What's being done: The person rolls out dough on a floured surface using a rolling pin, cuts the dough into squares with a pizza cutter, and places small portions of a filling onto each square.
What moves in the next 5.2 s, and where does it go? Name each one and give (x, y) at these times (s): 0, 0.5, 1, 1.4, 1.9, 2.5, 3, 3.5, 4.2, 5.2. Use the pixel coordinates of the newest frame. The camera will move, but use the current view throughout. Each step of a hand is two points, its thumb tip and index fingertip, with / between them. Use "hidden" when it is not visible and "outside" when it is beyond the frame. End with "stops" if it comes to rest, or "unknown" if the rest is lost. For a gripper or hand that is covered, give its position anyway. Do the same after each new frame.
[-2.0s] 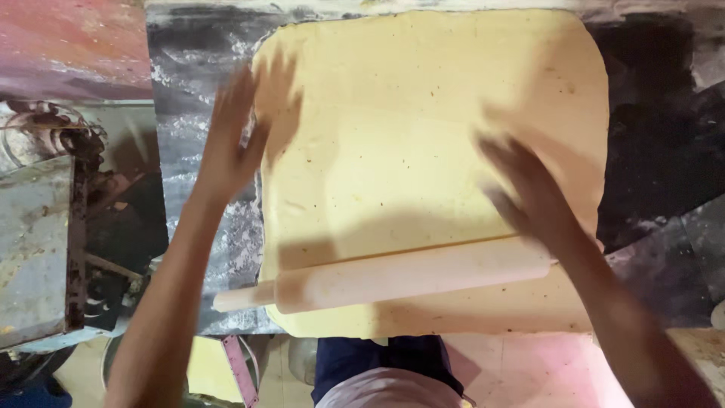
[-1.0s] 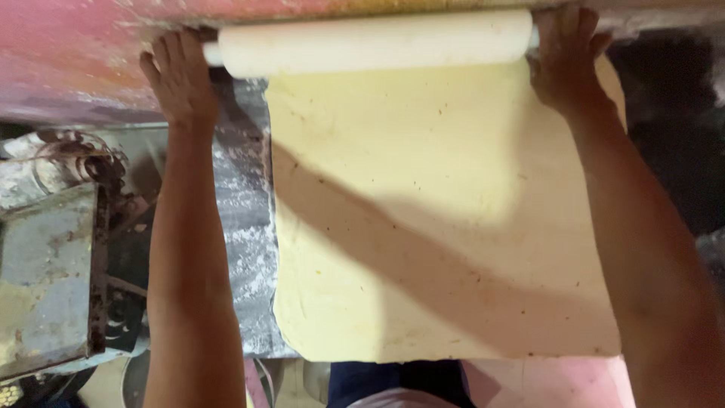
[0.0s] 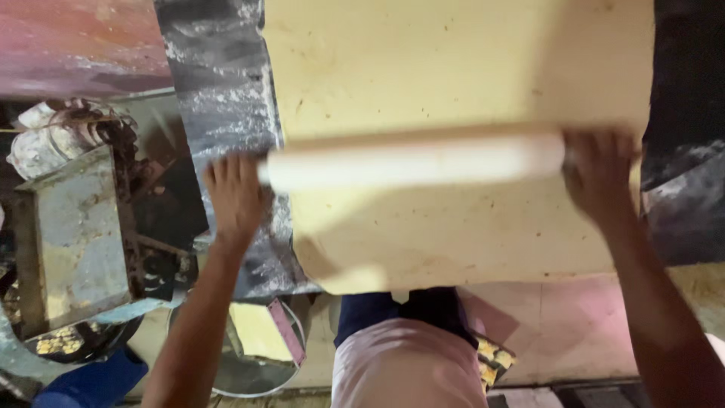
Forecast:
white rolling pin: (415, 161) (380, 109) (342, 318) (478, 273) (473, 365) (633, 297) (646, 312) outside outside outside
green-handled pizza cutter: hidden hidden hidden outside outside outside outside outside hidden (274, 23)
left hand: (255, 180)/(252, 160) (215, 112)/(221, 84) (203, 310)/(216, 285) (279, 233)/(286, 213) (304, 331)/(315, 312) (372, 246)/(387, 222) (440, 113)/(457, 111) (696, 32)/(715, 30) (381, 222)/(364, 190) (245, 190)/(225, 156)
right hand: (571, 165)/(569, 138) (530, 124)/(537, 88) (468, 329)/(463, 301) (586, 229)/(587, 205) (575, 317)/(577, 288) (662, 259)/(676, 232) (564, 364)/(583, 350) (678, 333)/(709, 331) outside (295, 62)/(298, 13)

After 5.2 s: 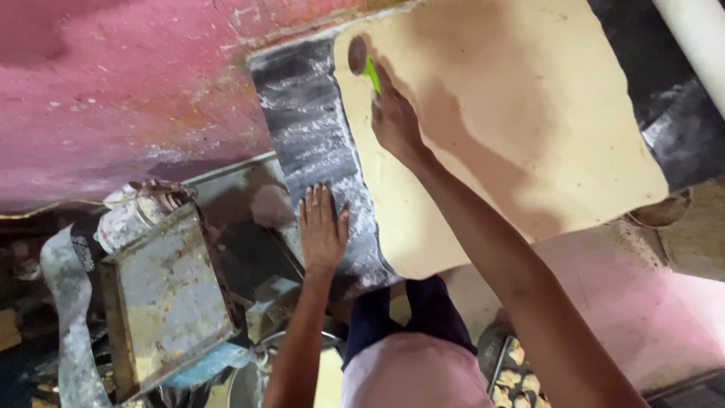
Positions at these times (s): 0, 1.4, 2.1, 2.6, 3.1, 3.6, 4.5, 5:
green-handled pizza cutter: (368, 68) (421, 286) (500, 279) (426, 283) (463, 270) (582, 245) outside outside
bunch of dough trimmings: hidden (401, 272) (398, 309) (410, 285) (439, 287) (545, 286) outside outside
left hand: (345, 209)/(323, 185) (392, 261)/(386, 240) (384, 320)/(378, 313) (407, 287)/(394, 287) (435, 286)/(423, 285) (518, 289)/(524, 285) outside (678, 112)/(646, 112)
right hand: (375, 98)/(381, 60) (435, 321)/(436, 286) (521, 295)/(500, 275) (448, 275)/(426, 268) (482, 266)/(461, 256) (595, 239)/(575, 231) outside outside

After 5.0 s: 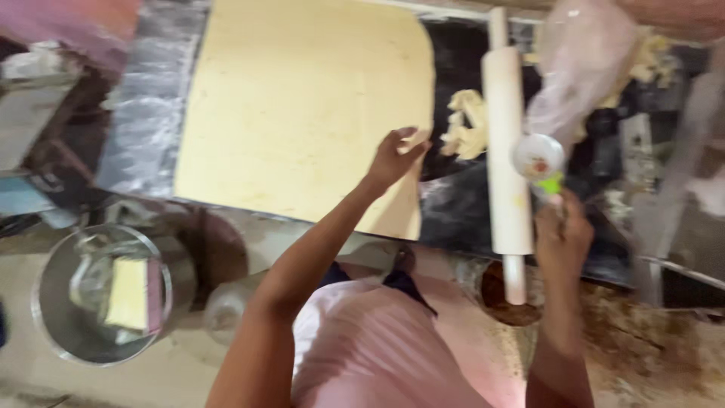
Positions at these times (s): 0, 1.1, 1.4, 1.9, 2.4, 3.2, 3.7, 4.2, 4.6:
green-handled pizza cutter: (546, 173) outside outside (219, 26) (199, 132) outside outside (250, 63) (202, 164)
left hand: (418, 140)/(407, 135) (158, 19)/outside (157, 16)/outside (146, 12)/outside (139, 12)/outside (152, 19)/(152, 2) (154, 14)/outside (158, 36)/(160, 12) (181, 165)/(213, 121)
right hand: (548, 203)/(555, 188) outside outside (215, 47)/(226, 23) (193, 157)/(202, 134) outside (289, 10)/outside (250, 87)/(258, 58) (196, 184)/(207, 164)

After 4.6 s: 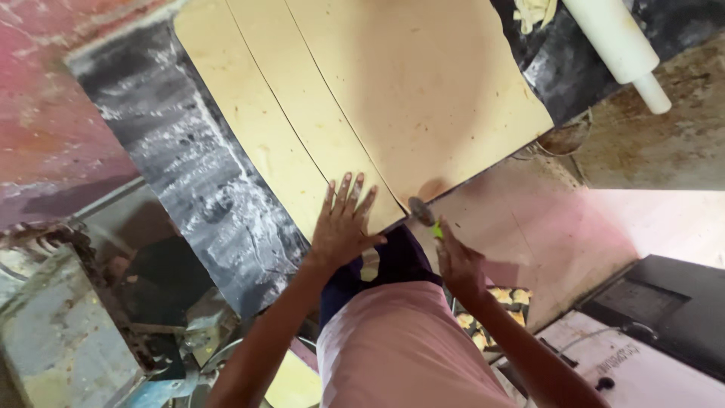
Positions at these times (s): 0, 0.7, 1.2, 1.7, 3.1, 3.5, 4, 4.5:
green-handled pizza cutter: (431, 222) outside (398, 66) (476, 204) (467, 77) (542, 150) (516, 82) (492, 22)
left hand: (387, 241)/(374, 186) (389, 225)/(377, 173) (391, 232)/(379, 178) (430, 212)/(423, 157) (441, 197)/(430, 152) (454, 179)/(449, 127) (468, 146)/(457, 100) (467, 153)/(458, 107)
right hand: (438, 241)/(444, 217) outside (402, 84)/(408, 53) (483, 218)/(488, 194) (471, 101)/(479, 69) (542, 171)/(561, 143) outside (494, 42)/(505, 7)

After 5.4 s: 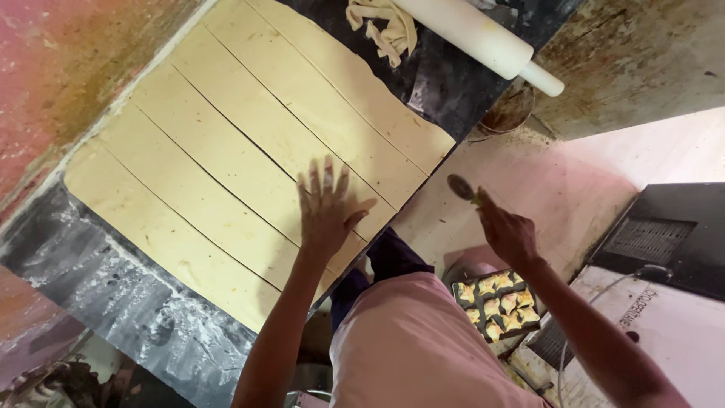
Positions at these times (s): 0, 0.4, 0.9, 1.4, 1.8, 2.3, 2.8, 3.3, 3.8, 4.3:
green-handled pizza cutter: (472, 195) (397, 104) (366, 99) (346, 99) (374, 51) (279, 52) (310, 14) (282, 23) stops
rectangular dough piece: hidden hidden hidden hidden (419, 123) (419, 123) (419, 123) (419, 129) (408, 144) (408, 144)
left hand: (369, 212)/(344, 170) (406, 197)/(393, 154) (383, 231)/(352, 204) (414, 255)/(376, 245) (428, 177)/(392, 163) (411, 186)/(379, 181) (403, 164)/(384, 151) (385, 110)/(383, 108) (378, 109)/(363, 107) (371, 96)/(348, 110)
right hand: (477, 215)/(477, 189) (432, 95)/(420, 80) (406, 78)/(389, 76) (403, 71)/(383, 73) outside/(412, 10) outside outside (413, 98)/(418, 89) (396, 66)/(395, 52) (364, 72)/(363, 60)

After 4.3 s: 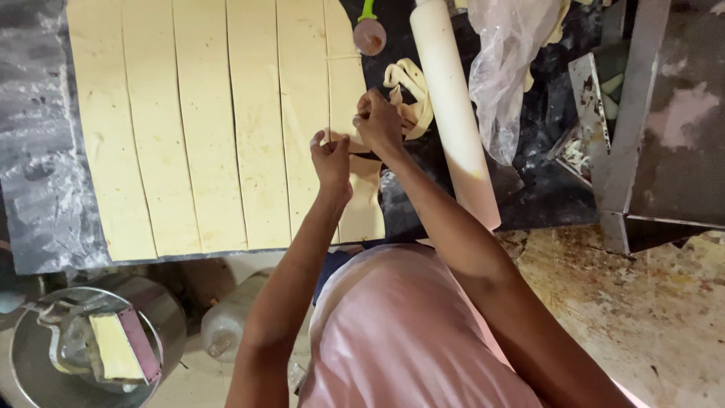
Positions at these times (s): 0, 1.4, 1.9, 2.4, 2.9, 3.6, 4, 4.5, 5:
green-handled pizza cutter: (368, 26) (368, 26) (365, 29) (371, 36) (398, 78) (442, 147) (384, 205) (460, 181) (455, 104)
rectangular dough piece: (347, 104) (355, 63) (367, 84) (377, 98) stops
rectangular dough piece: (361, 202) (361, 202) (361, 202) (361, 202) (370, 210) (400, 176) stops
small dough scrap: hidden hidden hidden hidden hidden hidden (402, 217) (406, 232) (456, 195)
left hand: (347, 139)/(327, 132) (350, 68)/(351, 61) (361, 103)/(352, 95) (348, 189)/(340, 170) (376, 186)/(372, 175) (384, 153)/(378, 136) (387, 228)/(381, 221) (409, 241)/(407, 239) (389, 165)/(377, 160)
right hand: (359, 117)/(365, 108) (337, 11)/outside outside (378, 2)/outside unknown

